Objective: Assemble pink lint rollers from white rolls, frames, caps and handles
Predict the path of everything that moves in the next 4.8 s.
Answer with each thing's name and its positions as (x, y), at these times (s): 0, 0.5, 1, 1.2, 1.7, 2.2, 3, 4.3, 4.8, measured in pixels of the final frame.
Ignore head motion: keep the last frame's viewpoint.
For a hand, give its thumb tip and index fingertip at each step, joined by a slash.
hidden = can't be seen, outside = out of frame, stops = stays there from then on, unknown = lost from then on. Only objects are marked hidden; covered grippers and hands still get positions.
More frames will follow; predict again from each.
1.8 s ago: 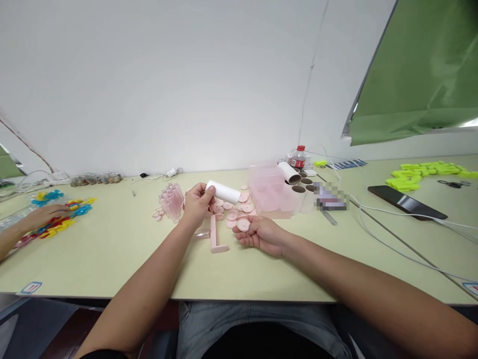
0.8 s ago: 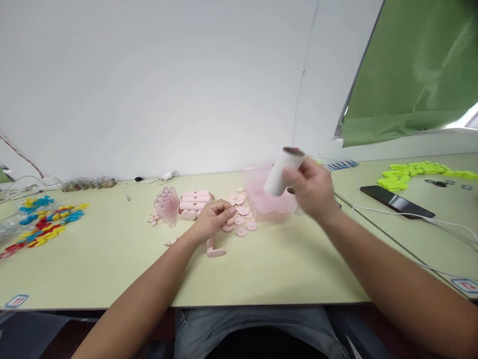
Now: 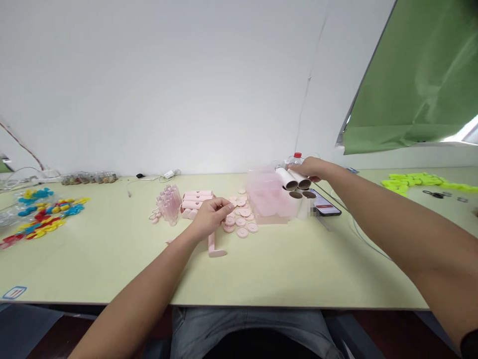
pink roller frame: (212, 242) (212, 242) (239, 250) (241, 248) (228, 246) (213, 185) (206, 198) stops
translucent pink handle: hidden (202, 238) (221, 246) (223, 249) (212, 250) (189, 257) (188, 255) hidden hidden
small pink hanging loop cap: (169, 243) hidden hidden hidden hidden (182, 289) (182, 289) (215, 273) (211, 260)
left hand: (236, 205)/(231, 213) (208, 238)/(201, 244) (230, 253)/(230, 246) (228, 258)/(223, 250) (218, 255)/(213, 253) (197, 232)/(199, 243) (196, 232)/(197, 241) (111, 215)/(127, 235) (160, 211)/(155, 216)
right hand: (287, 168)/(299, 175) (302, 147)/(301, 156) (230, 234)/(225, 235) (234, 238)/(229, 243) (219, 241)/(218, 237) (207, 176)/(210, 181) (197, 186)/(210, 185) (208, 288)/(217, 286) (204, 275)/(214, 274)

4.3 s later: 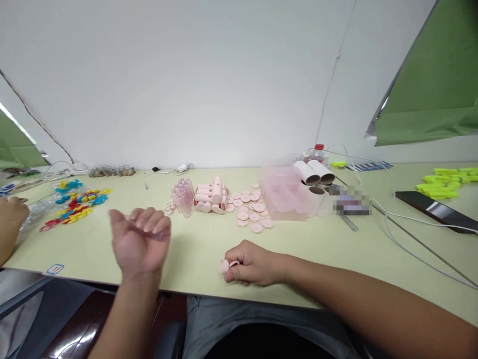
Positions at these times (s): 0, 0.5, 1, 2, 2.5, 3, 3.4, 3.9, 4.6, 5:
small pink hanging loop cap: (228, 265) (223, 252) (223, 252) (200, 238) (167, 212) hidden hidden hidden hidden hidden
left hand: (129, 204)/(144, 223) (175, 202)/(170, 207) (179, 204)/(175, 205) (195, 245)/(199, 238) (169, 214)/(162, 216) (170, 207)/(164, 208) (170, 193)/(170, 197) (282, 217)/(282, 222) (272, 230)/(275, 226) (269, 227)/(271, 226)
right hand: (221, 280)/(230, 278) (217, 266)/(227, 266) (218, 265)/(227, 265) (223, 263)/(223, 266) (225, 261)/(223, 262) (224, 261)/(224, 262) (233, 258)/(230, 257) (254, 247)/(256, 248) (253, 253)/(254, 249) (252, 252)/(254, 249)

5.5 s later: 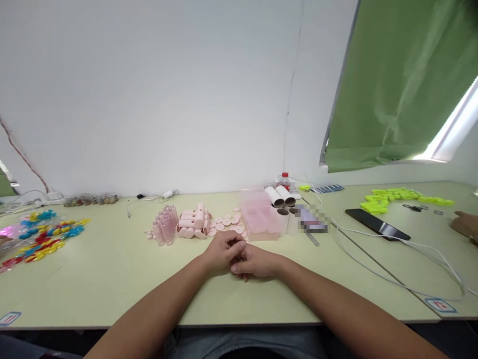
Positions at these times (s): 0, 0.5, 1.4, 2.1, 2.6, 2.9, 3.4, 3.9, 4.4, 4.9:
white paper roll: (285, 195) (285, 195) (285, 195) (286, 195) (289, 190) (292, 181) (266, 185) (247, 221) (259, 211) (256, 214)
left hand: (244, 244)/(245, 248) (244, 244)/(245, 248) (242, 239)/(242, 245) (210, 216)/(200, 212) (204, 216)/(199, 211) (201, 217)/(198, 215) (216, 220)/(215, 217) (243, 245)/(238, 239) unknown
right hand: (232, 274)/(233, 269) (232, 273)/(232, 268) (232, 273)/(232, 270) (278, 191)/(286, 193) (281, 188)/(288, 184) (284, 177)/(293, 171) (270, 178)/(266, 173) (250, 220)/(254, 198) (264, 208)/(267, 192) (260, 210)/(263, 195)

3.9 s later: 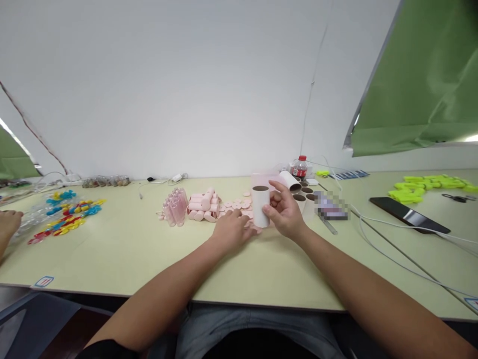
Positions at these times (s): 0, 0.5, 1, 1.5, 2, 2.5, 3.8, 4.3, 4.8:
white paper roll: (261, 206) (275, 196) (271, 199) (267, 239) (280, 242) (271, 249) (258, 237) (255, 226) (257, 225)
right hand: (264, 205)/(268, 183) (280, 193)/(285, 176) (275, 196)/(279, 180) (263, 237)/(250, 231) (277, 239)/(265, 241) (268, 247)/(257, 247) (253, 235)/(249, 233) (252, 222)/(243, 212) (253, 221)/(245, 212)

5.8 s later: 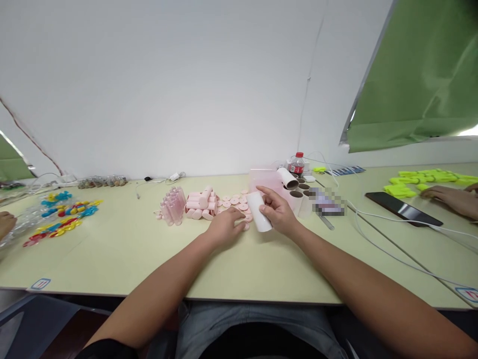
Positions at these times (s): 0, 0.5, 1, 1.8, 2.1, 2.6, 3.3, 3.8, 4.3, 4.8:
white paper roll: (258, 211) (257, 212) (258, 212) (261, 204) (261, 202) (261, 196) (256, 196) (256, 198) (258, 202) (264, 195)
round pink end cap: (253, 194) (253, 194) (254, 193) (267, 186) (267, 184) (273, 183) (271, 187) (271, 189) (269, 201) (284, 187)
round pink end cap: hidden hidden hidden (256, 242) (248, 238) (242, 209) (239, 206) (241, 208) (243, 206) (245, 204)
left hand: (245, 222)/(247, 218) (244, 220)/(243, 224) (245, 211)/(246, 210) (261, 246)/(261, 230) (256, 248)/(249, 240) (249, 215)/(242, 206) (245, 212)/(236, 203) (247, 214)/(241, 202) (239, 208)/(233, 192) (211, 195)/(200, 188)
right hand: (259, 206)/(255, 188) (258, 206)/(253, 190) (259, 205)/(255, 191) (266, 198)/(271, 188) (266, 197)/(272, 187) (267, 195)/(277, 186) (264, 196)/(275, 192) (276, 187)/(262, 192) (270, 200)/(258, 190) (282, 184)/(257, 189)

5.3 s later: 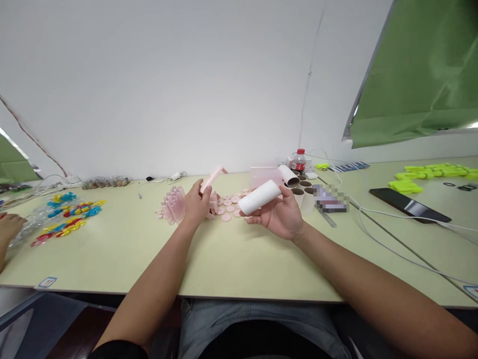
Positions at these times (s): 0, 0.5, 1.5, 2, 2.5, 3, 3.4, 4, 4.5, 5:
white paper roll: (259, 197) (255, 201) (251, 207) (249, 211) (248, 213) (247, 221) (245, 217) (241, 220) (241, 219) (244, 224)
pink roller frame: (211, 181) (241, 191) (239, 200) (237, 205) (235, 207) (239, 222) (240, 226) (236, 227) (236, 226) (241, 232)
round pink end cap: (278, 187) (267, 189) (255, 195) (253, 201) (248, 211) hidden hidden hidden hidden hidden
left hand: (210, 187)/(205, 181) (239, 203)/(237, 197) (243, 207)/(243, 198) (237, 207)/(241, 196) (241, 210)/(239, 203) (244, 205)/(234, 216) (244, 203)/(238, 214) (243, 208)/(235, 210) (244, 206)/(236, 212) (247, 216)/(242, 213)
right hand: (277, 183)/(252, 191) (272, 186)/(242, 199) (259, 194)/(239, 206) (257, 198)/(237, 207) (244, 216)/(240, 211) (240, 216)/(243, 223) (240, 223)/(242, 222) (236, 229)/(237, 219) (237, 227)/(238, 222) (237, 228)/(238, 227)

